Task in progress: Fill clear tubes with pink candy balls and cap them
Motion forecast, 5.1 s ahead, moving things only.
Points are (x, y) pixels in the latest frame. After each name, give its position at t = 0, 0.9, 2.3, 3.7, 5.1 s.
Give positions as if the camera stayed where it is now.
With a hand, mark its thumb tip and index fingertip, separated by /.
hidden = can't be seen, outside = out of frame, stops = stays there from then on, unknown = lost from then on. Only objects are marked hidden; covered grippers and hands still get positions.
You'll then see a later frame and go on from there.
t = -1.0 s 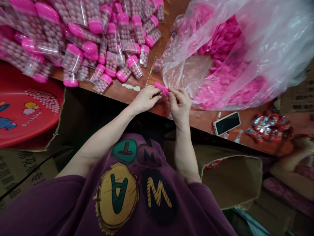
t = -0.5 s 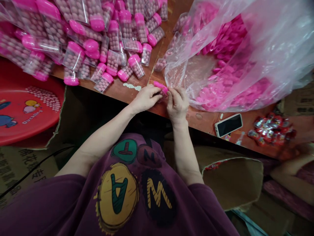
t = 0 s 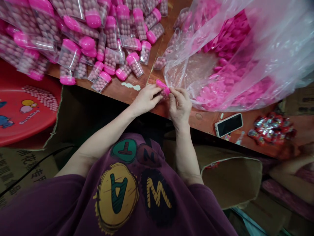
clear tube of pink candy balls: (161, 96) (157, 98) (147, 89) (148, 89) (150, 90)
pink flip-top cap: (164, 88) (173, 87) hidden hidden (164, 85)
left hand: (161, 98)/(164, 96) (163, 100)/(161, 97) (149, 92)/(145, 85) (149, 94)/(149, 86) (149, 96)/(151, 87)
right hand: (169, 95)/(165, 89) (177, 96)/(175, 90) (161, 90)/(157, 89) (159, 73)/(155, 72) (163, 94)/(161, 88)

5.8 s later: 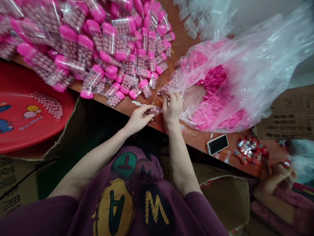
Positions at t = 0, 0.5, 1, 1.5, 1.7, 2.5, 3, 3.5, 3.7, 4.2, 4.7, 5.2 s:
clear tube of pink candy balls: (154, 111) (156, 111) (156, 111) (156, 110) (156, 110) (152, 110) (152, 109) (159, 114) (160, 114) (162, 120) (165, 119) (163, 121)
pink flip-top cap: (167, 108) (168, 110) (168, 110) (168, 110) (168, 110) (168, 110) (168, 110) (169, 108) (177, 106) (166, 108) (176, 107) (168, 112)
left hand: (155, 115)/(156, 108) (156, 115)/(158, 109) (156, 115)/(158, 109) (155, 115)/(157, 109) (155, 115)/(157, 109) (153, 114)/(155, 107) (154, 114)/(154, 106) (159, 118)/(160, 108) (160, 115)/(162, 110) (167, 121)/(166, 115) (170, 119)/(168, 114) (169, 119)/(167, 115)
right hand: (165, 95)/(164, 91) (168, 89)/(163, 83) (169, 90)/(165, 84) (169, 87)/(167, 81) (169, 88)/(168, 80) (161, 102)/(157, 99) (176, 108)/(172, 103) (170, 112)/(170, 108) (178, 112)/(176, 107) (174, 117)/(171, 108) (180, 116)/(176, 107) (175, 120)/(170, 115)

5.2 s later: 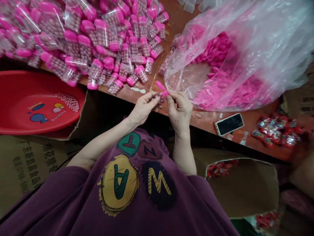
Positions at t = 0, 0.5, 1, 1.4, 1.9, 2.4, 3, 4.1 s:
clear tube of pink candy balls: (159, 100) (159, 100) (157, 102) (159, 102) (163, 107) (162, 108) (162, 102) hidden
pink flip-top cap: (163, 90) (163, 91) (160, 95) (163, 94) (168, 103) (169, 103) (166, 95) hidden
left hand: (164, 96)/(163, 95) (163, 98)/(163, 94) (160, 99)/(159, 97) (163, 97)/(162, 96) (167, 103)/(165, 103) (167, 104)/(165, 105) (163, 97)/(165, 100) unknown
right hand: (168, 96)/(164, 93) (168, 98)/(165, 94) (166, 102)/(161, 94) (169, 98)/(165, 97) (178, 98)/(166, 94) (180, 96)/(170, 85) (154, 106)/(165, 89) (165, 86)/(168, 76)

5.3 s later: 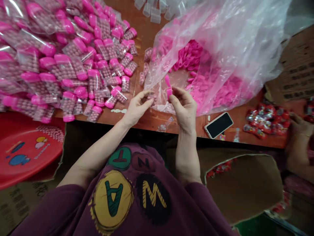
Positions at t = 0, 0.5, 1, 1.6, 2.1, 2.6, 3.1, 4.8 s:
clear tube of pink candy balls: (151, 99) (146, 107) (142, 112) (144, 116) (146, 111) (148, 112) (109, 69) (119, 93)
pink flip-top cap: (169, 88) (146, 99) (145, 105) (148, 108) (150, 106) (149, 104) (110, 59) (121, 86)
left hand: (153, 100)/(152, 93) (153, 106)/(153, 101) (153, 113)/(153, 108) (148, 106)/(149, 111) (153, 114)/(150, 106) (150, 104)/(150, 111) (114, 71)/(114, 67) (146, 99)/(150, 101)
right hand: (169, 96)/(171, 88) (152, 104)/(149, 101) (156, 111)/(149, 106) (136, 124)/(147, 98) (144, 113)/(147, 98) (143, 112)/(146, 103) (141, 93)/(145, 78) (157, 96)/(152, 93)

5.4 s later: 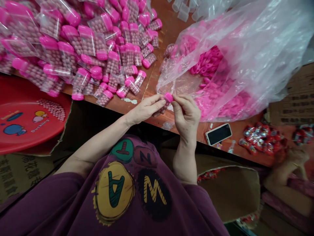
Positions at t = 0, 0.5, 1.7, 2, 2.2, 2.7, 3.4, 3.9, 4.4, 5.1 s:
clear tube of pink candy balls: (162, 104) (160, 105) (139, 68) (140, 71) (140, 72) (141, 75) stops
pink flip-top cap: (169, 98) (168, 100) (142, 61) (142, 63) (142, 65) (142, 68) stops
clear tube of pink candy balls: hidden hidden hidden hidden (166, 66) (158, 79) (159, 102) (160, 107) (160, 110) (157, 113)
pink flip-top cap: hidden hidden hidden hidden hidden (191, 80) (165, 96) (165, 95) (163, 99) (161, 101)
left hand: (171, 99)/(166, 106) (170, 99)/(166, 105) (144, 66)/(145, 57) (162, 70)/(165, 54) (165, 69)/(168, 62) (164, 83)/(163, 73) (164, 104)/(165, 99) (158, 114)/(168, 104) (158, 114)/(166, 109) (163, 107)/(161, 111)
right hand: (173, 102)/(169, 95) (173, 107)/(176, 90) (157, 90)/(163, 75) (196, 73)/(193, 73) (193, 70)/(193, 68) (188, 91)/(188, 90) (168, 103)/(167, 97) (170, 101)/(168, 96) (169, 103)/(166, 98) (167, 106)/(164, 100)

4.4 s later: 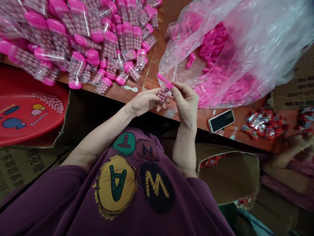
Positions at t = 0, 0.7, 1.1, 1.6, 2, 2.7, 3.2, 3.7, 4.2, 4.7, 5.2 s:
clear tube of pink candy balls: (163, 96) (160, 99) (158, 100) (157, 105) (156, 100) (160, 103) (159, 100) (161, 101) (161, 100) (159, 98) (163, 99)
pink flip-top cap: (166, 83) (164, 85) (161, 87) (163, 98) (163, 91) (166, 94) (165, 95) (166, 93) (166, 92) (164, 94) (167, 94)
left hand: (161, 100)/(170, 94) (167, 91)/(164, 97) (166, 92)/(163, 97) (167, 105)/(162, 108) (165, 91)/(160, 98) (169, 94)/(164, 102) (165, 104)/(164, 98) (165, 93)/(166, 99) (166, 91)/(165, 100) (164, 96)/(166, 97) (167, 93)/(166, 99)
right hand: (173, 86)/(169, 83) (171, 89)/(167, 84) (167, 91)/(162, 87) (169, 90)/(161, 91) (155, 104)/(163, 85) (150, 109)/(163, 88) (154, 107)/(164, 90) (153, 106)/(168, 86) (154, 105)/(169, 86) (158, 103)/(161, 87) (166, 97)/(164, 89)

